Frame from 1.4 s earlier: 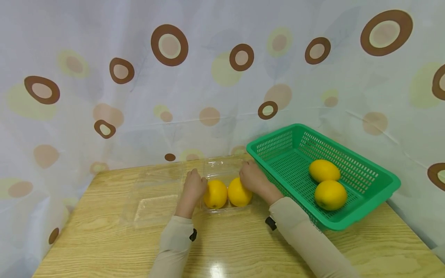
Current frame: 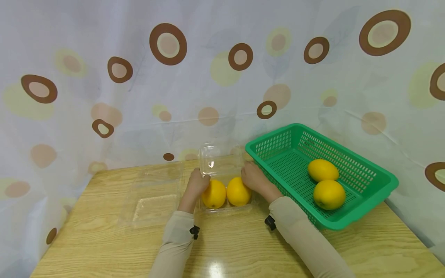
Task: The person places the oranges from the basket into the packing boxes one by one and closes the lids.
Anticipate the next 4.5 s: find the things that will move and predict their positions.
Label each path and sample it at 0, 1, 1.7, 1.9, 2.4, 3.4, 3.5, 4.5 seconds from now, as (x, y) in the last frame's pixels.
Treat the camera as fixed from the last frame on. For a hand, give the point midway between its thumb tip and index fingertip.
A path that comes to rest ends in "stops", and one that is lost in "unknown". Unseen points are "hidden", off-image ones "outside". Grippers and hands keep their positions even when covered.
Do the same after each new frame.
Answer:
left hand: (209, 171) (205, 163) (199, 155) (202, 160) (206, 174) (207, 189) (207, 190) (206, 197)
right hand: (247, 164) (250, 163) (255, 155) (254, 160) (253, 170) (256, 183) (256, 184) (258, 190)

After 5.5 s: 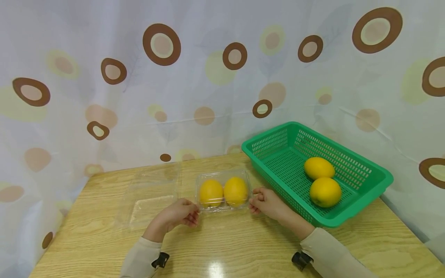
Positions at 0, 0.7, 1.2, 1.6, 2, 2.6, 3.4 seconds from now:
clear plastic clamshell box with two oranges: (224, 192) (224, 192) (224, 192) (225, 192) (226, 191) (233, 188) (237, 188)
left hand: (206, 208) (205, 209) (205, 209) (205, 208) (207, 207) (215, 205) (220, 204)
right hand: (255, 194) (255, 195) (255, 195) (255, 195) (258, 193) (266, 191) (268, 196)

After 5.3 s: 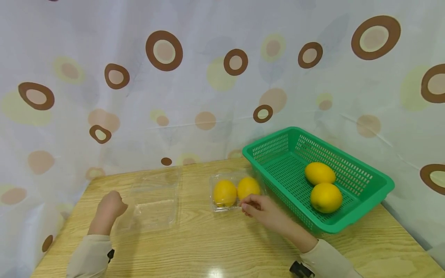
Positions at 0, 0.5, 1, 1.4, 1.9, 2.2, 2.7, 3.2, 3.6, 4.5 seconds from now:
clear plastic clamshell box: (154, 203) (156, 203) (164, 202) (171, 201) (180, 198) (183, 197) stops
right hand: (246, 203) (247, 204) (247, 205) (248, 206) (249, 207) (249, 207) (250, 208) (252, 208) (259, 194) (283, 154)

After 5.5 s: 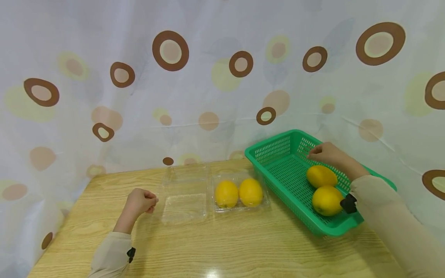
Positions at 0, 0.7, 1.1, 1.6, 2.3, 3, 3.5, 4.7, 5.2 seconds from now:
orange: (322, 177) (322, 177) (322, 177) (322, 177) (322, 177) (321, 171) (317, 168) (295, 163) (286, 161)
right hand: (309, 154) (320, 167) (320, 175) unknown

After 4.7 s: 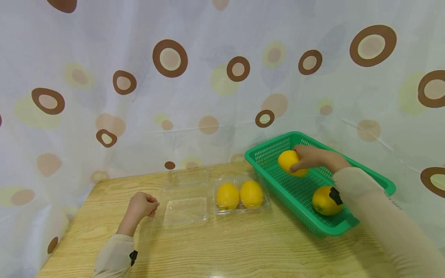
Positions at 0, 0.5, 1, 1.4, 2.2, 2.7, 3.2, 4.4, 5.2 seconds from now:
orange: (293, 163) (284, 162) (275, 160) (266, 158) (250, 159) (239, 163) (228, 168) (194, 187) (189, 196)
right hand: (293, 161) (285, 159) (277, 158) (268, 156) (253, 158) (241, 162) (231, 168) (201, 185) (196, 194)

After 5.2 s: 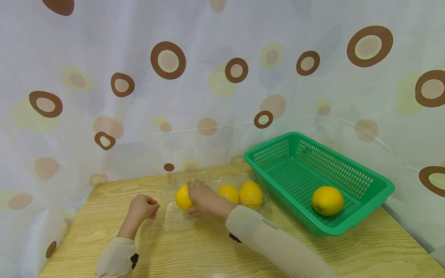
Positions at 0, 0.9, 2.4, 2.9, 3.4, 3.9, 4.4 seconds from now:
orange: (188, 198) (185, 204) (173, 211) stops
right hand: (195, 196) (190, 201) (182, 206) (183, 207) (186, 202) (191, 194) (213, 179)

